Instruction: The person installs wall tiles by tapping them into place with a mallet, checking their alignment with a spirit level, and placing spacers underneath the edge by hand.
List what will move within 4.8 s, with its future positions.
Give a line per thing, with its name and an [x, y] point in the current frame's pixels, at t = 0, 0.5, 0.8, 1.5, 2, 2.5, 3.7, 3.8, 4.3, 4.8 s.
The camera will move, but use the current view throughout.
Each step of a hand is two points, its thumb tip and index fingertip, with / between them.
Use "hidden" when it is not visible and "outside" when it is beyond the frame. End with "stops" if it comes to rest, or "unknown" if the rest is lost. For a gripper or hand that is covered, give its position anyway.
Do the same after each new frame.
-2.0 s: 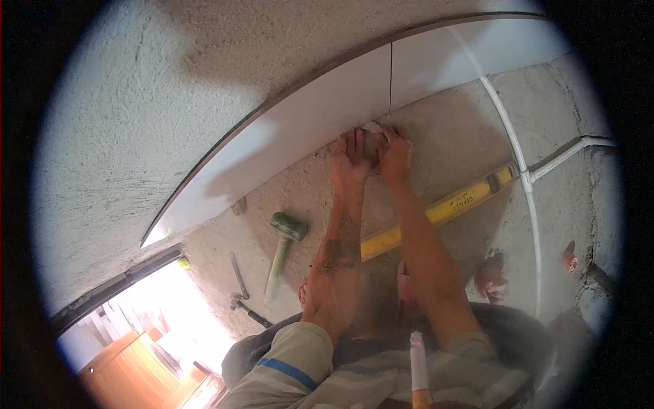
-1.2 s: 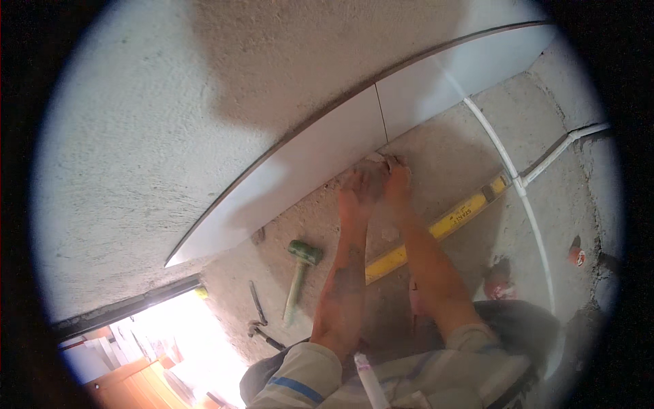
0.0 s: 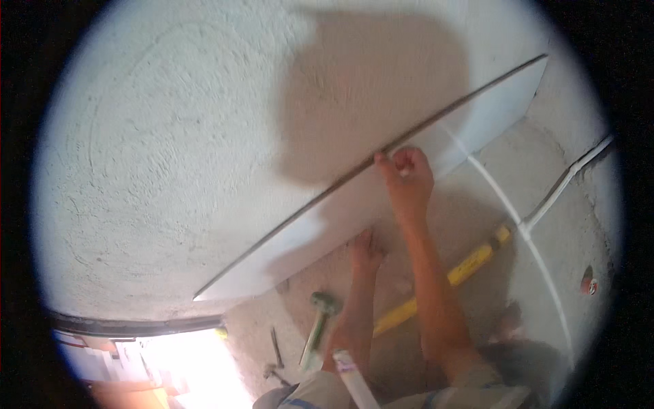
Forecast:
right hand: [382, 157]/[398, 162] [396, 230]/[403, 218] [394, 230]/[399, 217] [394, 229]/[400, 221] [396, 231]/[402, 222] [398, 210]/[412, 201] [379, 156]/[389, 164] [380, 157]/[390, 166] [394, 228]/[398, 217] [393, 227]/[394, 214]

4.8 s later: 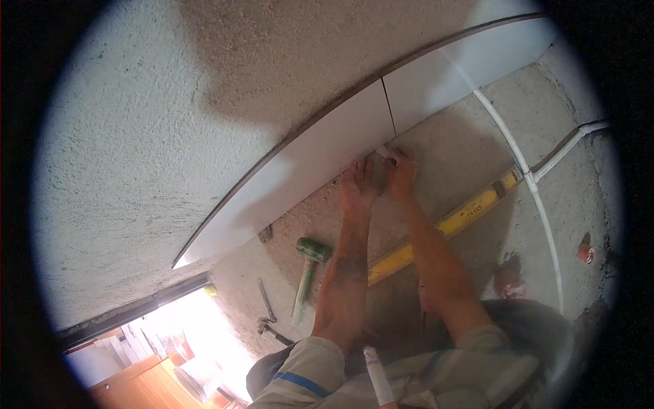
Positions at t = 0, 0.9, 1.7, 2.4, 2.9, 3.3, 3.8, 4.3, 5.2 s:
yellow spirit level: [440, 230] [440, 230] [440, 230] [440, 230] [440, 230] [440, 230] [436, 237] [434, 224] [420, 125]
left hand: [352, 166]/[357, 158] [353, 177]/[360, 168] [346, 189]/[354, 180] [292, 215]/[296, 205] [271, 226]/[275, 214] [290, 255]/[285, 241] [359, 295]/[349, 275] [347, 286]/[333, 267] [315, 208]/[302, 197]
right hand: [386, 161]/[388, 147] [365, 82]/[392, 79] [380, 75]/[398, 80] [353, 127]/[390, 111] [363, 129]/[382, 115] [371, 139]/[385, 127] [493, 170]/[506, 151] [487, 172]/[507, 175] [466, 89]/[467, 88]

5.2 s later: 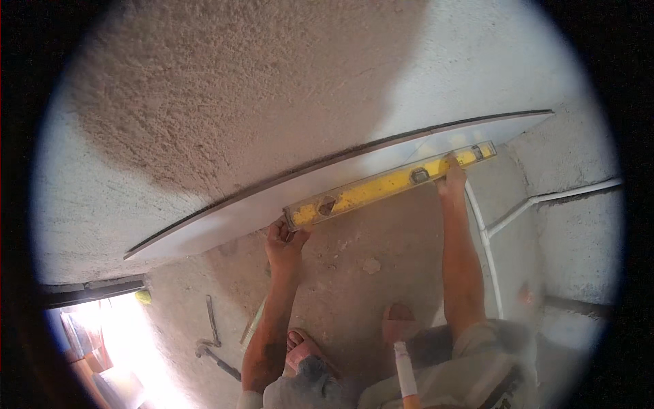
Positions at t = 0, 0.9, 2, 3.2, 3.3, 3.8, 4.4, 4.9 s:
yellow spirit level: [417, 176] [364, 194] [262, 259] [361, 254] [353, 263] [330, 249] [360, 222] [346, 227]
left hand: [305, 229]/[290, 216] [246, 256]/[236, 240] [152, 305]/[146, 290] [254, 317]/[257, 301] [253, 315]/[259, 302] [260, 269]/[261, 261] [314, 245]/[318, 234] [304, 248]/[308, 237]
right hand: [451, 155]/[449, 154] [411, 168]/[413, 170] [413, 183]/[415, 176] [445, 197]/[440, 170] [443, 211]/[436, 175] [285, 248]/[305, 242] [302, 224]/[313, 218] [290, 232]/[304, 227]

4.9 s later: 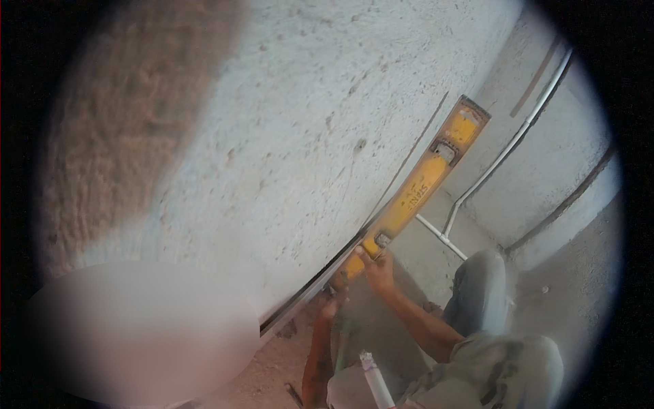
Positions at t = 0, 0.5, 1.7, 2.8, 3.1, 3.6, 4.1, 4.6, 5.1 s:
yellow spirit level: [379, 238] [380, 241] [381, 239] [377, 242] [373, 245] [371, 244] [366, 254] [364, 244] [366, 239]
left hand: [342, 287]/[339, 281] [347, 288]/[343, 283] [326, 309]/[322, 300] [316, 324]/[309, 316] [321, 339]/[320, 336] [322, 384]/[317, 379] [320, 353]/[315, 343] [335, 303]/[331, 292] [299, 284]/[294, 273]
right hand: [359, 250]/[361, 247] [359, 249]/[361, 248] [361, 247]/[362, 250] [356, 250]/[358, 247] [355, 252]/[357, 248] [354, 251]/[356, 249] [356, 260]/[355, 257] [351, 255]/[355, 244] [346, 251]/[348, 242]

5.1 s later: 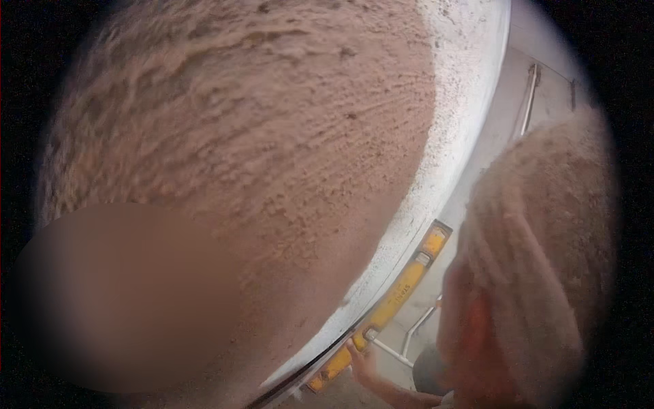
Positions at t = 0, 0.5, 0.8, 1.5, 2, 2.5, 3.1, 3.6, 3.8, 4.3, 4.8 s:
yellow spirit level: [368, 331] [376, 329] [375, 325] [332, 332] [326, 334] [363, 337] [446, 292] [380, 304] [367, 310] [347, 321] [367, 303]
left hand: [356, 327]/[354, 314] [342, 319]/[339, 305] [356, 310]/[349, 295] [447, 304]/[443, 290] [487, 268]/[486, 255] [447, 271]/[444, 258] [483, 279]/[513, 236] [352, 342]/[367, 309] [328, 350]/[342, 319] [325, 341]/[332, 317] [340, 340]/[343, 315]
right hand: [350, 342]/[348, 337] [361, 337]/[361, 334] [368, 333]/[368, 331] [335, 342]/[332, 339] [335, 347]/[324, 345] [366, 337]/[358, 339] [421, 323]/[411, 313] [391, 294]/[385, 284] [384, 292]/[380, 284] [376, 287]/[374, 281] [368, 300]/[371, 282]

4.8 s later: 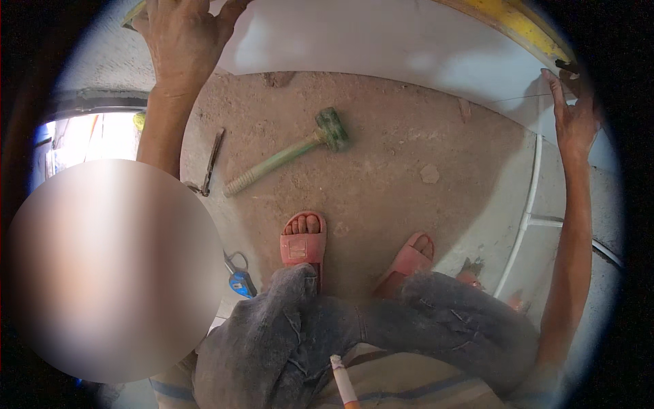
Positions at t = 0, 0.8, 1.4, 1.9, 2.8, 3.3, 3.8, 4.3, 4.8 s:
yellow spirit level: [490, 12] [511, 25] [516, 27] [519, 25] outside outside outside outside outside
lit cigarette: [344, 383] [344, 383] [344, 383] [344, 383] [336, 382] [278, 181] [234, 221] [207, 247] hidden
left hand: outside outside [217, 4]/outside [191, 32]/outside [216, 289]/[220, 272] [265, 209]/[273, 199] [226, 289]/[230, 281] [211, 268]/[216, 248] [125, 50]/[121, 45]
right hand: [549, 79]/[573, 59] [555, 77]/[566, 70] [560, 78]/[568, 70] [556, 78]/[571, 63] [553, 79]/[574, 57] [553, 80]/[573, 57] [559, 87]/[589, 73] [546, 75]/[582, 63] [564, 114]/[572, 89]

